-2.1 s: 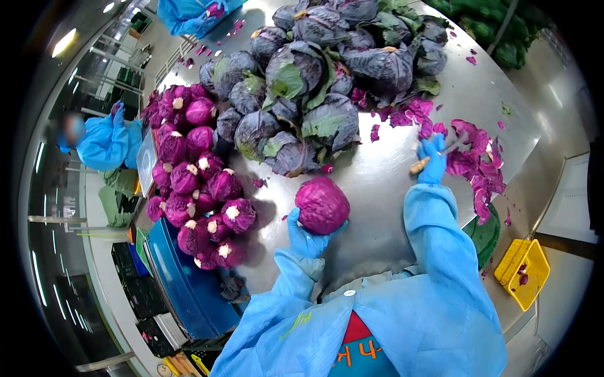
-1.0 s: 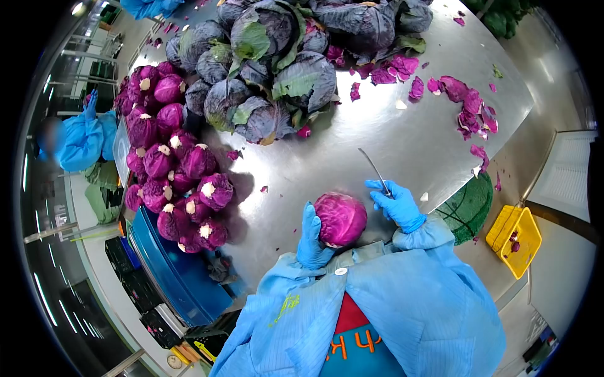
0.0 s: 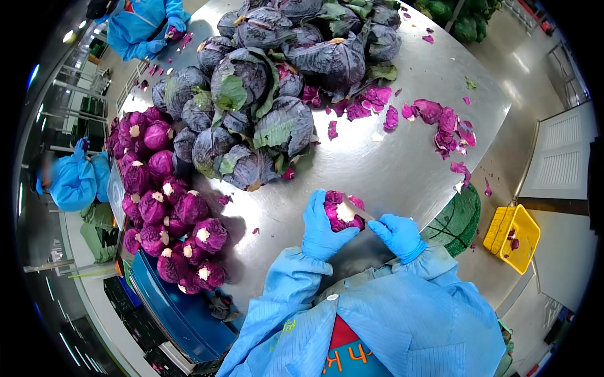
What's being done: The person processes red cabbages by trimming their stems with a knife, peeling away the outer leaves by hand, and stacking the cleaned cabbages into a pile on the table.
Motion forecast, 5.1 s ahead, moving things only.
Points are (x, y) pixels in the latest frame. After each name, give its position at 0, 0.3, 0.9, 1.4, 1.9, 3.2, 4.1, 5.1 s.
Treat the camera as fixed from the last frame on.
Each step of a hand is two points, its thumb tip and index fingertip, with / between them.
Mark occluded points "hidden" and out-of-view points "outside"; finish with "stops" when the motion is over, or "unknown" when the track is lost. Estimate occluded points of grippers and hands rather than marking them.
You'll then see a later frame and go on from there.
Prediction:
curved knife with wooden handle: (362, 214) (359, 215) (366, 215) (346, 204) (346, 195) (362, 186) (369, 197) (350, 180)
left hand: (357, 231)/(323, 193) (359, 223)/(322, 189) (354, 225)/(322, 189) (356, 222)/(321, 187) (356, 219)/(328, 186) (353, 225)/(321, 188) (354, 223)/(328, 190) (337, 220)/(321, 187)
right hand: (370, 227)/(381, 229) (362, 227)/(379, 229) (365, 213)/(375, 219) (355, 208)/(365, 216) (353, 202)/(367, 211) (355, 216)/(361, 202) (357, 219)/(361, 203) (347, 205)/(344, 188)

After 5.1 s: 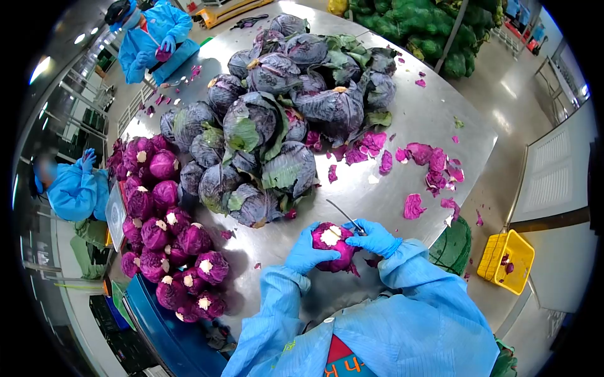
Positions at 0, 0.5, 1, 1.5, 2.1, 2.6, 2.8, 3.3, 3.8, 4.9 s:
peeled red cabbage: (333, 247) (333, 248) (338, 251) (337, 251) (304, 262) (306, 265) (301, 270) (295, 264) (306, 266) (312, 263)
curved knife with wooden handle: (349, 219) (347, 198) (338, 226) (335, 242) (404, 186) (321, 230) (322, 239) hidden hidden (315, 254)
large purple cabbage leaf: hidden hidden hidden hidden (378, 203) (387, 179) stops
left hand: (337, 255)/(322, 225) (335, 259)/(324, 225) (346, 266)/(324, 227) (349, 267)/(331, 229) (308, 282)/(286, 247) (305, 278)/(281, 258) (299, 276)/(296, 269) (292, 271)/(292, 258) (314, 274)/(283, 256) (322, 266)/(300, 252)
right hand: (347, 242)/(344, 227) (362, 210)/(359, 204) (336, 249)/(345, 244) (345, 252)/(348, 245) (395, 198)/(404, 186) (319, 248)/(315, 246) (317, 253)/(317, 250) (322, 256)/(317, 250) (345, 180)/(343, 161) (331, 259)/(324, 240)

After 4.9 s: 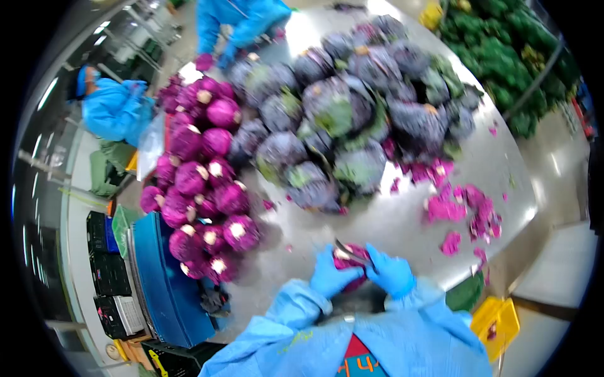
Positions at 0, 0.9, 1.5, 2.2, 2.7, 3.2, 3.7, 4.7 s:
peeled red cabbage: (350, 265) (357, 265) (335, 271) (348, 301) (336, 263) (330, 280) (324, 259) (288, 251)
curved knife with wooden handle: (357, 257) (371, 247) (351, 263) (323, 282) (396, 244) (339, 267) (334, 244) outside
left hand: (360, 271)/(341, 249) (357, 275)/(340, 243) (333, 283)/(325, 249) (331, 304)/(350, 275) (307, 260)/(335, 247) (304, 268)/(330, 256) (298, 249)/(327, 240) (255, 257)/(291, 235)
right hand: (370, 267)/(371, 247) (371, 253)/(366, 245) (466, 223)/(475, 212) (341, 288)/(341, 280) (381, 253)/(379, 235) (350, 298)/(345, 270) (341, 267)/(344, 257) (349, 15)/(363, 20)

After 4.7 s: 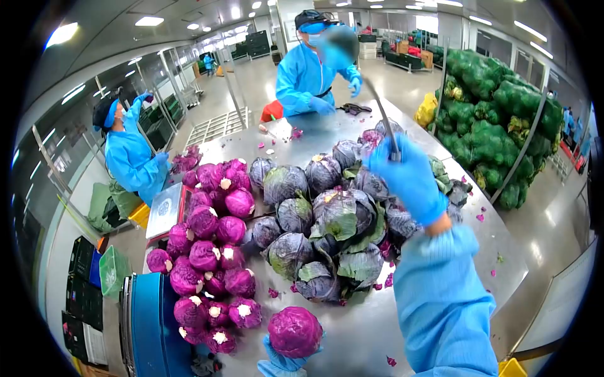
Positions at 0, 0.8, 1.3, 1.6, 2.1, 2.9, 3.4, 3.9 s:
peeled red cabbage: (294, 332) (290, 336) (288, 338) (267, 354) (265, 368) (219, 302) (254, 319) (328, 357)
curved knife with wooden handle: (386, 125) (449, 218) (378, 323) (370, 342) (361, 345) (348, 348) (327, 318) (359, 339)
right hand: (369, 163)/(378, 166) (433, 232)/(430, 216) (372, 334)/(369, 331) (367, 353)/(361, 351) (353, 363)/(348, 361) (351, 358)/(351, 357) (320, 334)/(319, 321) (362, 353)/(359, 359)

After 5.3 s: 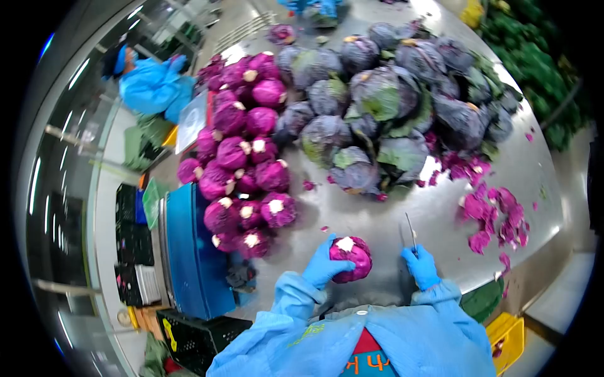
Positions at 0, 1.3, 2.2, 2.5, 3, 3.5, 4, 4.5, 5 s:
peeled red cabbage: (349, 259) (244, 190) stops
curved knife with wooden handle: (412, 237) (402, 232) (417, 79) (447, 97) (441, 239) (427, 161) (429, 150) (387, 219) (461, 225)
dark cabbage with green outer leaves: (385, 95) (385, 95) (393, 82) (407, 92) (405, 261) (383, 215) (383, 215) (416, 233) (439, 237)
left hand: (353, 266)/(335, 236) (251, 200)/(219, 184) (402, 96)/(372, 63) (405, 113)/(372, 72) (391, 253)/(395, 252) (364, 168)/(324, 163) (333, 167)/(322, 163) (417, 246)/(419, 224) (435, 268)/(436, 223)
right hand: (404, 251)/(407, 256) (397, 248)/(399, 241) (403, 96)/(405, 95) (428, 111)/(431, 99) (431, 265)/(433, 266) (409, 178)/(425, 156) (420, 173)/(427, 158) (393, 243)/(390, 224) (456, 229)/(452, 230)

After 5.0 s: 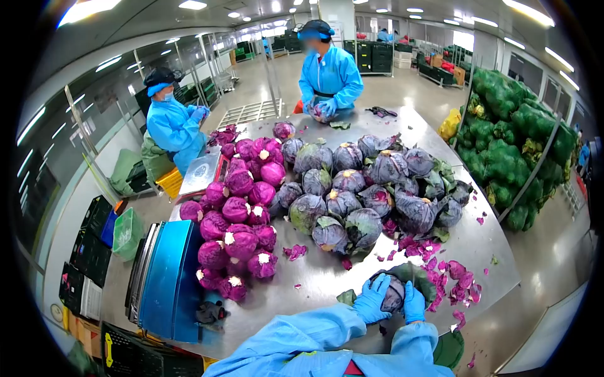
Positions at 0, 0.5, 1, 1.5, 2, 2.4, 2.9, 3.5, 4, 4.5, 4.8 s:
curved knife with wooden handle: (412, 283) (406, 280) (407, 278) (401, 302) stops
dark cabbage with green outer leaves: (394, 292) (377, 300) (378, 296) (369, 292) stops
left hand: (391, 313)/(390, 276) (372, 312)/(361, 288) (356, 307)/(354, 303) (274, 374)/(276, 375) (291, 369)/(293, 368) outside outside outside outside outside outside
right hand: (407, 284)/(405, 288) (397, 289)/(398, 289) (400, 290)/(403, 285) (335, 338)/(330, 328) (298, 375)/(298, 373) (379, 360)/(382, 358) (319, 342)/(312, 331) (304, 374)/(285, 355) outside/(275, 366) (274, 369)/(268, 362) (367, 367)/(363, 362)

